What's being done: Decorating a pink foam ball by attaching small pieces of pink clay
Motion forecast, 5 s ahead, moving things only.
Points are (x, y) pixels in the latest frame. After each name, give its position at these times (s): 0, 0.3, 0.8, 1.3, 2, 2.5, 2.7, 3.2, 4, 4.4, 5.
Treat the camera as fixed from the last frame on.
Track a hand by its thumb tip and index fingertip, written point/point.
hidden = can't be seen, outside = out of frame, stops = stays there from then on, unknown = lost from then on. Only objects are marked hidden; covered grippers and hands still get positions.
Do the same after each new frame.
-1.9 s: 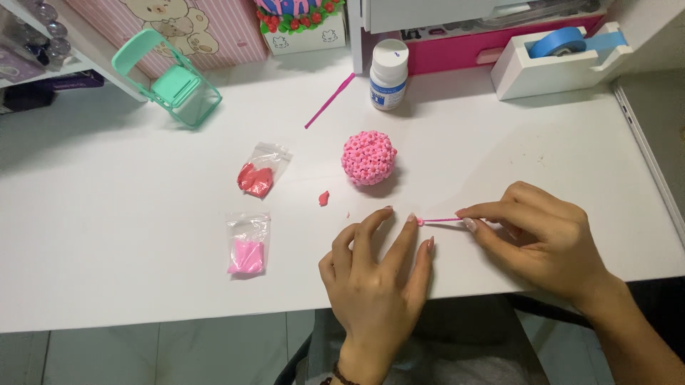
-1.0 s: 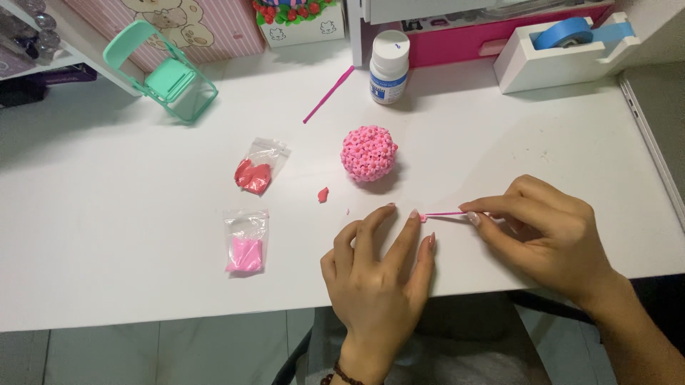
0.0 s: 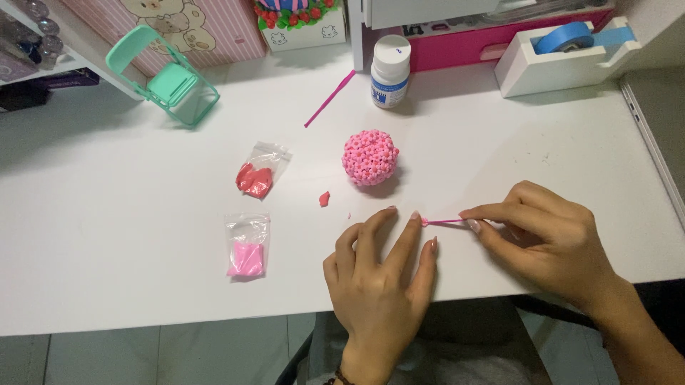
pink flower-covered foam ball: (370, 158) (370, 158) (370, 158) (367, 149) (420, 234) (443, 266) (445, 266) (447, 267) (449, 268) (452, 272) (441, 264)
magenta plastic clay knife: (467, 220) (467, 220) (473, 213) (499, 202) (571, 259) (543, 295) (544, 292) (542, 295) (545, 297) (540, 278) (529, 239)
tiny pink clay flower: (425, 222) (424, 222) (430, 215) (453, 201) (503, 243) (479, 287) (479, 284) (479, 286) (481, 287) hidden hidden
left hand: (430, 239)/(419, 216) (429, 238)/(390, 197) (397, 186)/(334, 122) (392, 176)/(342, 105) (440, 293)/(409, 176) (450, 329)/(443, 214) (452, 323)/(444, 217) (451, 317)/(448, 217) (458, 323)/(449, 215) (458, 335)/(452, 220) (450, 326)/(442, 212)
right hand: (472, 226)/(464, 213) (477, 224)/(466, 211) (483, 217)/(475, 206) (512, 200)/(509, 193) (586, 266)/(573, 246) (580, 303)/(549, 282) (583, 299)/(548, 280) (583, 311)/(541, 283) (596, 323)/(552, 287) (547, 340)/(537, 299) (503, 320)/(547, 360)

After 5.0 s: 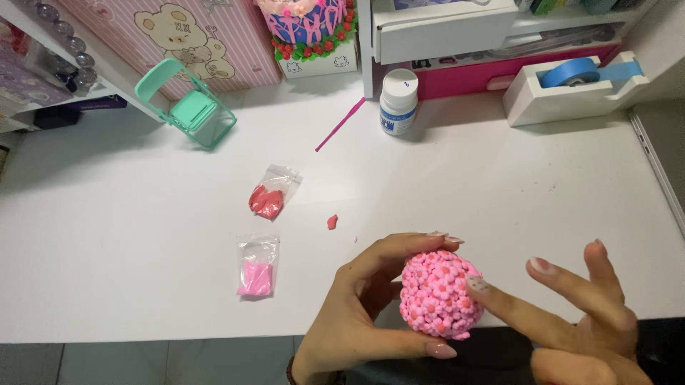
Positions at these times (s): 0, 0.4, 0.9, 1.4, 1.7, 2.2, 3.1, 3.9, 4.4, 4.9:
pink flower-covered foam ball: (441, 295) (406, 236) (362, 178) (364, 185) stops
magenta plastic clay knife: (534, 273) (521, 237) (455, 232) (455, 236) (446, 247) stops
small bag of pink clay: (257, 269) (257, 269) (257, 269) (257, 269) (261, 268) (268, 267) (402, 282) (409, 286) (413, 290) (418, 296)
left hand: (447, 359)/(442, 245) (430, 275)/(392, 188) (391, 192)/(342, 147) (329, 232)/(321, 211) (304, 238)/(290, 214) (276, 272)/(251, 236) (380, 300)/(392, 287) (396, 297)/(404, 286) (398, 300)/(408, 285) (407, 305)/(416, 287)
right hand: (501, 354)/outside (546, 245)/(522, 261) (475, 235)/(477, 241) (473, 221)/(489, 236) (484, 220)/(491, 215) (465, 266)/(468, 258) (446, 277)/(434, 275) (458, 282)/(446, 283) (457, 289)/(448, 281) (454, 297)/(447, 282)

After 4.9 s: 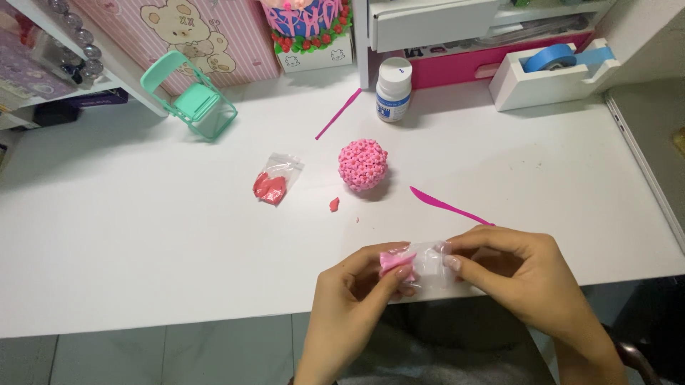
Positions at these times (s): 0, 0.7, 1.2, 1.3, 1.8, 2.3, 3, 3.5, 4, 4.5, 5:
small bag of pink clay: (415, 266) (408, 245) (393, 240) (400, 234) (412, 224) (416, 240) (418, 249) (425, 254) (427, 251) (432, 255) (405, 242)
left hand: (406, 268)/(414, 253) (408, 275)/(408, 288) (403, 259)/(398, 285) (412, 254)/(405, 274) (442, 249)/(431, 281) (395, 245)/(402, 224) (405, 251)/(402, 240) (418, 261)/(410, 266) (408, 256)/(406, 255) (408, 257)/(406, 257) (374, 249)/(371, 246)
right hand: (450, 264)/(443, 251) (426, 277)/(422, 278) (420, 261)/(426, 267) (433, 261)/(425, 256) (442, 249)/(426, 223) (437, 248)/(414, 227) (420, 262)/(410, 229) (428, 260)/(421, 245) (423, 257)/(417, 229) (436, 255)/(441, 247) (458, 230)/(449, 226)

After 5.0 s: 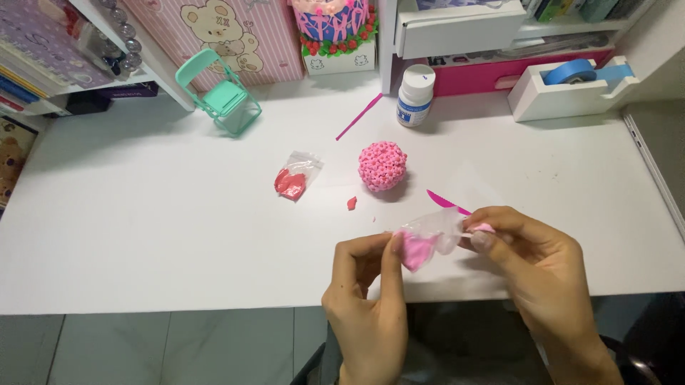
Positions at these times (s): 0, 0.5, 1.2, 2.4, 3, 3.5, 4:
small bag of pink clay: (428, 241) (432, 251) (429, 265) (433, 295) (297, 244) (288, 239) (288, 239)
small lump of pink clay: (483, 228) (482, 212) (468, 206) (443, 217) (382, 213) (425, 215) (409, 222)
left hand: (397, 245)/(394, 243) (403, 257)/(407, 240) (448, 280)/(416, 233) (439, 266)/(441, 271) (279, 229)/(277, 228) (324, 234)/(316, 220) (364, 223)/(357, 201)
right hand: (477, 234)/(468, 230) (472, 210)/(463, 178) (457, 205)/(456, 184) (434, 224)/(457, 190) (381, 217)/(412, 198) (422, 224)/(415, 221) (412, 225)/(411, 224)

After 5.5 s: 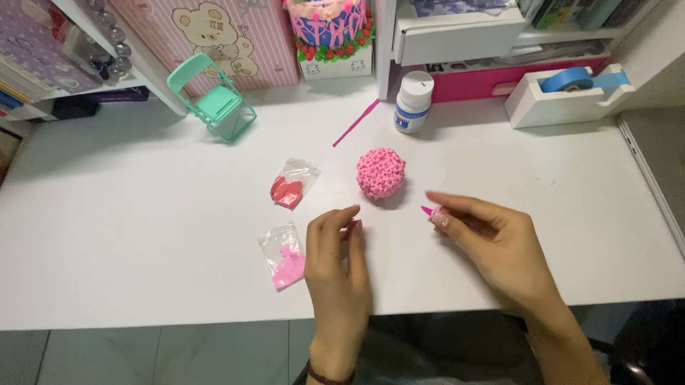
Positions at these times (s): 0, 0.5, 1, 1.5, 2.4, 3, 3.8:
magenta plastic clay knife: (428, 211) (428, 211) (446, 179) (475, 210) stops
small lump of red clay: (351, 225) (359, 217) (373, 226) hidden hidden hidden hidden
small lump of pink clay: (437, 213) (439, 216) (436, 201) (437, 192) stops
left hand: (353, 230)/(358, 210) (359, 227)/(357, 209) (376, 232)/(374, 214) (383, 236)/(393, 232) (386, 232)/(387, 229) (290, 222)/(328, 157) (278, 237)/(310, 172)
right hand: (437, 222)/(430, 195) (440, 222)/(442, 215) (446, 207)/(431, 191) (399, 245)/(396, 230) (459, 222)/(461, 215) (429, 259)/(386, 245) (417, 296)/(385, 241)

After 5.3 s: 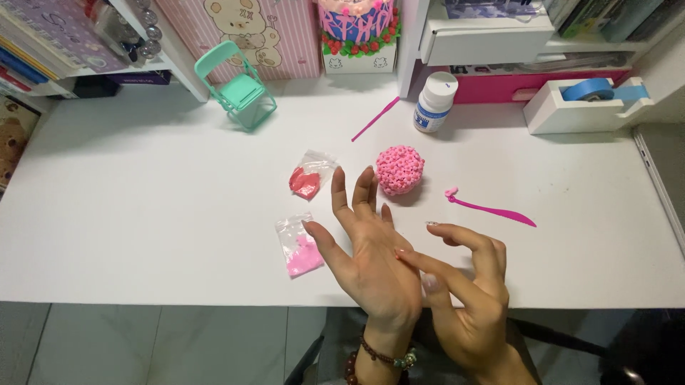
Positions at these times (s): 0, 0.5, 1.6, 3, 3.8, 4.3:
small lump of pink clay: (452, 191) (452, 191) (452, 191) (448, 215) (428, 234) (393, 218)
tiny red clay bead: (398, 253) (412, 258) (428, 222) hidden hidden (417, 230)
left hand: (310, 228)/(344, 166) (331, 227)/(358, 169) (333, 242)/(332, 201) (426, 220)/(429, 205) (438, 235)/(445, 240) (399, 220)/(399, 213)
right hand: (433, 270)/(406, 249) (419, 265)/(414, 254) (430, 232)/(430, 218) (458, 215)/(462, 206) (439, 237)/(447, 234) (466, 229)/(462, 218)

